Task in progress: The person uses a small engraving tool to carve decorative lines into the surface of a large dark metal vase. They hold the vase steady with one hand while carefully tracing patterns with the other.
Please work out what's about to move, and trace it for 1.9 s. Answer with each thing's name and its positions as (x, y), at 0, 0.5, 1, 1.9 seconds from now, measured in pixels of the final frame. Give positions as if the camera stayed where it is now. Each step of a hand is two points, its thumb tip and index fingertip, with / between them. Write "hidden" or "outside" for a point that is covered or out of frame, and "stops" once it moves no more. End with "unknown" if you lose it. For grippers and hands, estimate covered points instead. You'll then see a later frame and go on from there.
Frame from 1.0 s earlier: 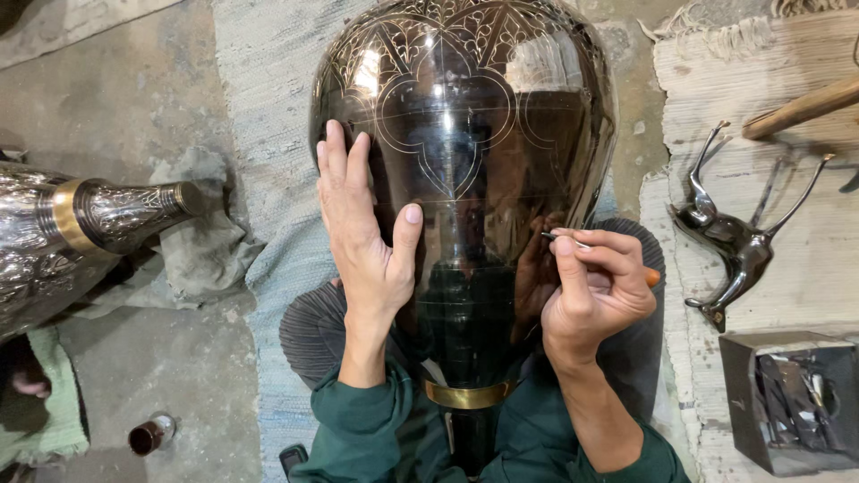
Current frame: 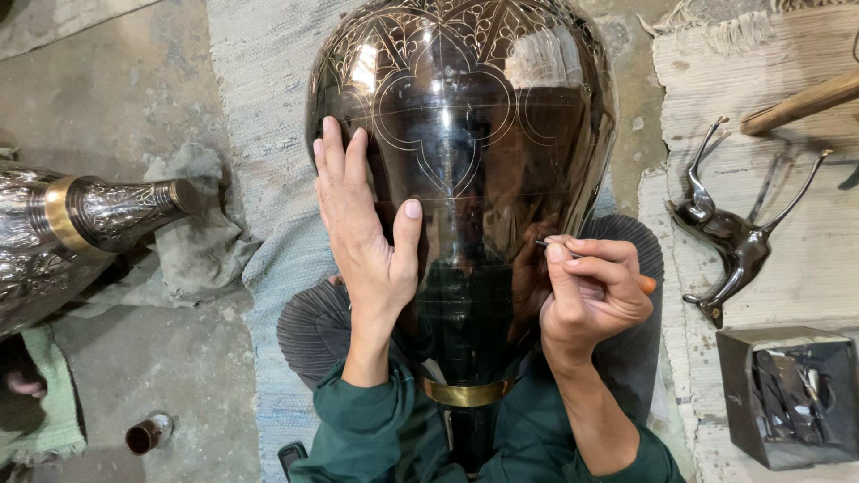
orange-handled engraving tool: (596, 264) (588, 274) (574, 284) (549, 196)
left hand: (417, 197)/(356, 131) (418, 197)/(357, 131) (415, 195)/(356, 131) (343, 233)/(318, 181)
right hand: (554, 244)/(565, 263) (544, 254)/(558, 276) (528, 264)/(539, 286) (495, 206)/(501, 208)

